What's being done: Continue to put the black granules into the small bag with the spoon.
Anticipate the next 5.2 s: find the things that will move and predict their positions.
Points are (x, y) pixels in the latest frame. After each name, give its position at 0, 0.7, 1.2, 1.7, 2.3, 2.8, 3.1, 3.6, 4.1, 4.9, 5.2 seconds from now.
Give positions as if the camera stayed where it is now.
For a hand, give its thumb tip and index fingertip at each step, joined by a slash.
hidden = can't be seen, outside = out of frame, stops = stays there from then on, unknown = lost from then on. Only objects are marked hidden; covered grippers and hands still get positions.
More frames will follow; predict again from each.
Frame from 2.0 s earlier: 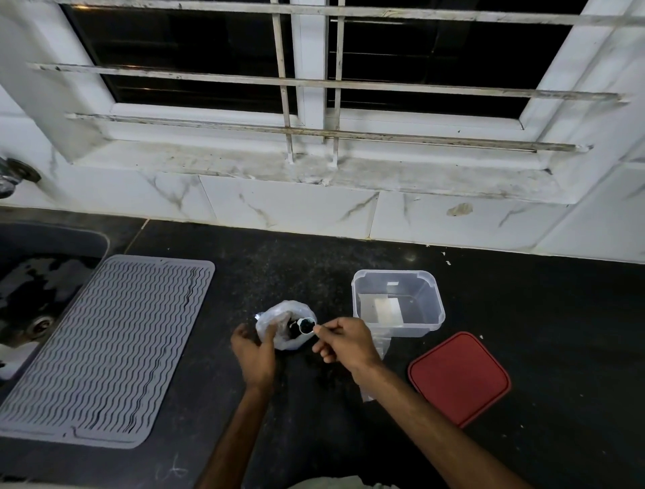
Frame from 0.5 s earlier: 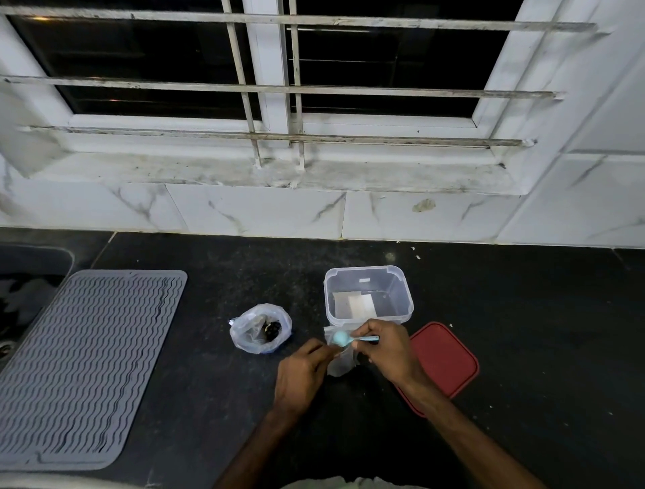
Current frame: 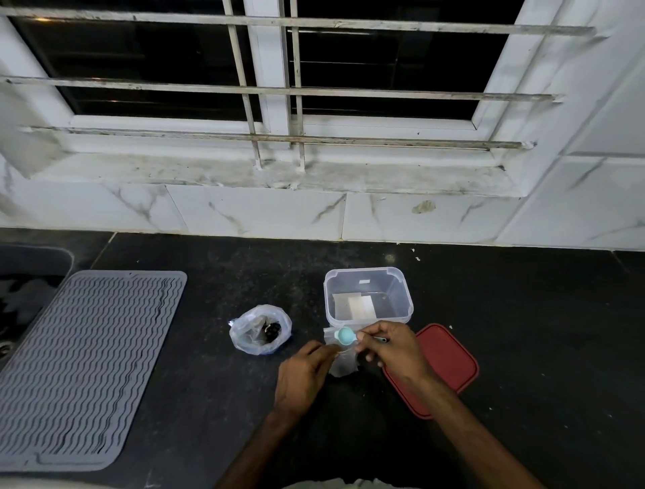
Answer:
light blue measuring spoon: (352, 337) hidden hidden (275, 324) (285, 324) (283, 324) (279, 324) (284, 328) (280, 327) (288, 328) (278, 321)
blue-trimmed plastic bag of black granules: (261, 330) (251, 327) (260, 323) (264, 324) (272, 322) (269, 323) (264, 321) (268, 324) (266, 323) (266, 321) (260, 319)
left hand: (334, 357)/(339, 345) (260, 329)/(234, 327) (246, 321)/(255, 323) (245, 315)/(261, 317) (254, 310)/(265, 318) (249, 312)/(260, 319) (244, 316)/(260, 316) (256, 318)/(256, 317) (256, 322)/(259, 320) (255, 324)/(262, 318) (259, 322)/(255, 316)
right hand: (358, 335)/(359, 338) (270, 321)/(272, 322) (282, 314)/(284, 314) (281, 326)/(281, 334) (289, 327)/(286, 336) (288, 325)/(282, 332) (286, 325)/(285, 325) (287, 330)/(287, 335) (289, 327)/(285, 330) (293, 328)/(292, 333) (289, 318)/(285, 322)

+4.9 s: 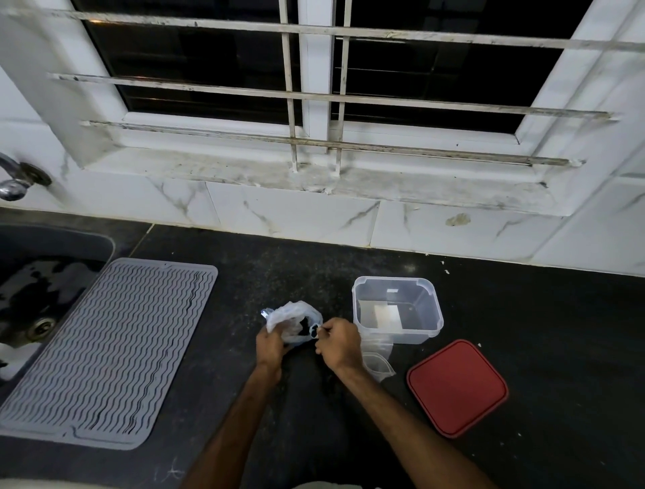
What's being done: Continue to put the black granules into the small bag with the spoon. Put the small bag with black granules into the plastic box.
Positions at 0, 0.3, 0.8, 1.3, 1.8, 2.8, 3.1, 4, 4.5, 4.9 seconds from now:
light blue measuring spoon: (316, 331) (311, 324) (382, 338) (388, 354) (388, 358) (427, 359) (436, 369) (469, 371) stops
small clear zip bag: (377, 366) (377, 366) (377, 366) (371, 373) (371, 373) (373, 371) (384, 364) (390, 363) (386, 362) (385, 356)
left hand: (282, 323)/(289, 318) (287, 322)/(283, 316) (363, 364)/(364, 347) (360, 366)/(365, 359) (359, 370)/(366, 363) (355, 358)/(356, 359) (365, 352)/(364, 352) (374, 346)/(375, 344) (371, 344)/(371, 343) (365, 338)/(366, 339)
right hand: (320, 331)/(318, 336) (319, 321)/(315, 324) (386, 343)/(379, 343) (391, 363)/(385, 361) (388, 369)/(386, 369) (430, 367)/(429, 362) (437, 374)/(438, 371) (389, 347)/(391, 348) (380, 347)/(382, 349) (388, 343)/(393, 348)

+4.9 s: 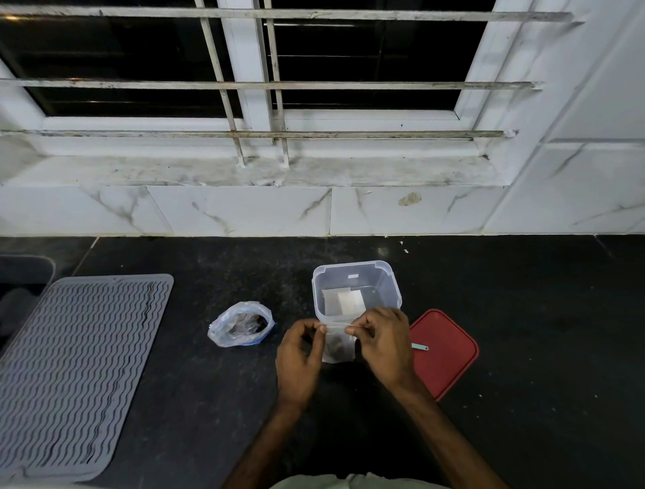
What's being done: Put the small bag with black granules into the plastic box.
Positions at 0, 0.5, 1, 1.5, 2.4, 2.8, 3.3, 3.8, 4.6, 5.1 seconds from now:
small clear zip bag: (339, 343) (337, 345) (340, 349) (334, 350) (326, 348) stops
small clear zip bag: (336, 301) (336, 301) (336, 301) (336, 301) (336, 301) (332, 301) (344, 289) (302, 304) (297, 317) (290, 333)
left hand: (322, 327)/(323, 328) (322, 320)/(325, 321) (325, 324)/(327, 326) (334, 363)/(304, 329) (342, 366)/(324, 334) (310, 346)/(285, 322) (290, 338)/(277, 321) (309, 303)/(305, 314) (291, 315)/(292, 331) (293, 322)/(300, 338)
right hand: (347, 329)/(351, 333) (340, 321)/(341, 322) (352, 323)/(355, 328) (343, 348)/(344, 344) (343, 303)/(338, 278) (336, 305)/(338, 297) (351, 275)/(352, 265) (312, 306)/(310, 265) (313, 298)/(322, 281) (295, 332)/(296, 329)

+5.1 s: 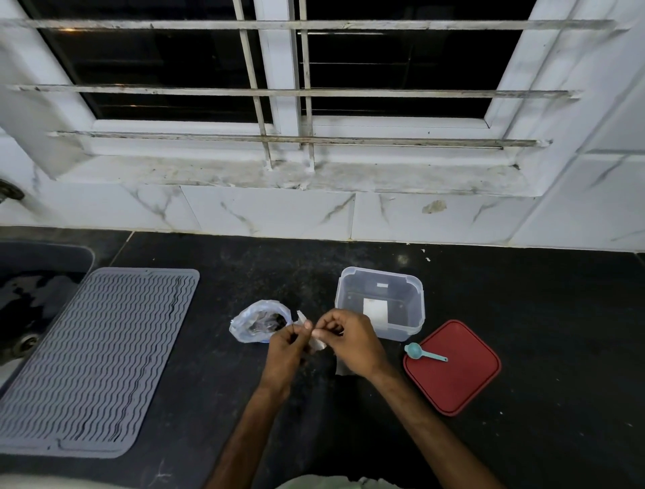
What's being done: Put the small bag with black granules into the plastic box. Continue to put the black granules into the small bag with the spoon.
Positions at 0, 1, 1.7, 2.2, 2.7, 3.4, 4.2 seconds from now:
light blue measuring spoon: (421, 353) (421, 353) (421, 353) (421, 353) (421, 353) (417, 350) (422, 331)
small clear zip bag: (310, 332) (314, 332) (343, 388) (345, 360) (348, 367) stops
left hand: (312, 322)/(318, 338) (316, 334)/(317, 353) (344, 363)/(330, 389) (363, 384)/(346, 352) (359, 393)/(343, 356) (355, 393)/(331, 351) (263, 321)/(244, 328)
right hand: (314, 332)/(315, 329) (318, 331)/(317, 330) (360, 371)/(353, 368) (351, 378)/(336, 358) (363, 361)/(355, 355) (421, 346)/(421, 346) (431, 338)/(434, 343)

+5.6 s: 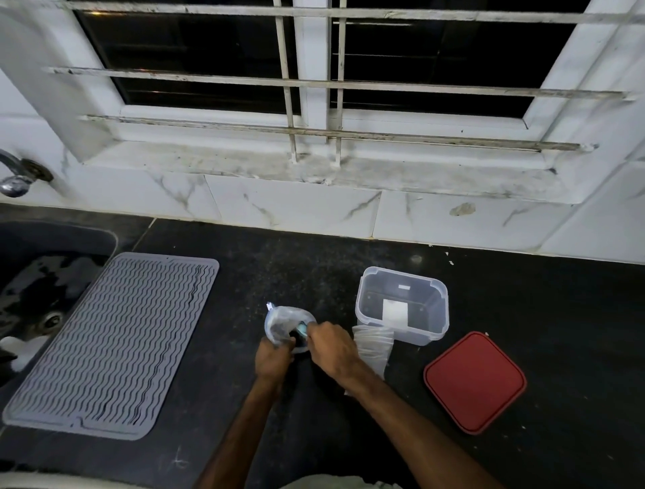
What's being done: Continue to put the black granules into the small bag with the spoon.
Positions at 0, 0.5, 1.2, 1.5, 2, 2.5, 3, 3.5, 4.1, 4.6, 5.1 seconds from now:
light blue measuring spoon: (303, 331) (306, 332) (306, 334) (307, 334) (307, 337) (306, 334) (327, 325) (384, 332) (389, 343) (381, 345) (381, 361)
blue-trimmed plastic bag of black granules: (289, 328) (294, 326) (296, 326) (297, 325) (293, 325) (290, 324) (289, 321) (276, 329) stops
small clear zip bag: (371, 367) (371, 367) (371, 367) (371, 367) (371, 367) (371, 367) (371, 367) (371, 367) (371, 403) (372, 377) (371, 378)
left hand: (294, 341)/(296, 336) (297, 331)/(294, 336) (290, 329)/(283, 327) (286, 330)/(286, 329) (284, 320)/(276, 324) (278, 320)/(273, 327) (282, 319)/(268, 323) (373, 369)/(370, 339) (375, 389)/(367, 359) (368, 366)/(362, 359) (370, 372)/(366, 369)
right hand: (309, 334)/(310, 323) (309, 341)/(311, 346) (306, 343)/(308, 348) (305, 346)/(307, 350) (307, 347)/(307, 350) (318, 340)/(309, 347) (336, 332)/(330, 338) (394, 341)/(388, 347) (398, 351)/(391, 356) (391, 351)/(386, 360) (390, 361)/(385, 365)

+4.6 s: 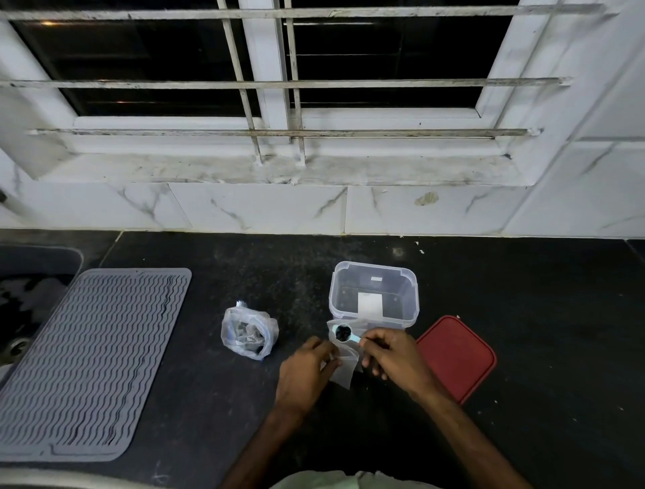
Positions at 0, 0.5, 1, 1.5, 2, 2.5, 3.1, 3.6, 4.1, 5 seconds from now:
light blue measuring spoon: (350, 336) (352, 351) (354, 343) (355, 347) (354, 344) (355, 348) (362, 335) (267, 337) (266, 330) (272, 337)
left hand: (342, 359)/(337, 353) (345, 365)/(341, 361) (343, 363)/(341, 359) (343, 361)/(342, 355) (342, 362)/(341, 355) (344, 363)/(343, 355) (343, 360)/(343, 345) (248, 339)/(224, 353) (239, 353)/(234, 343) (250, 337)/(246, 333)
right hand: (362, 342)/(358, 350) (363, 352)/(358, 356) (362, 347)/(359, 342) (364, 358)/(361, 352) (364, 348)/(363, 345) (367, 358)/(362, 349) (373, 344)/(371, 341) (278, 340)/(275, 337) (274, 345)/(273, 336) (275, 344)/(275, 351)

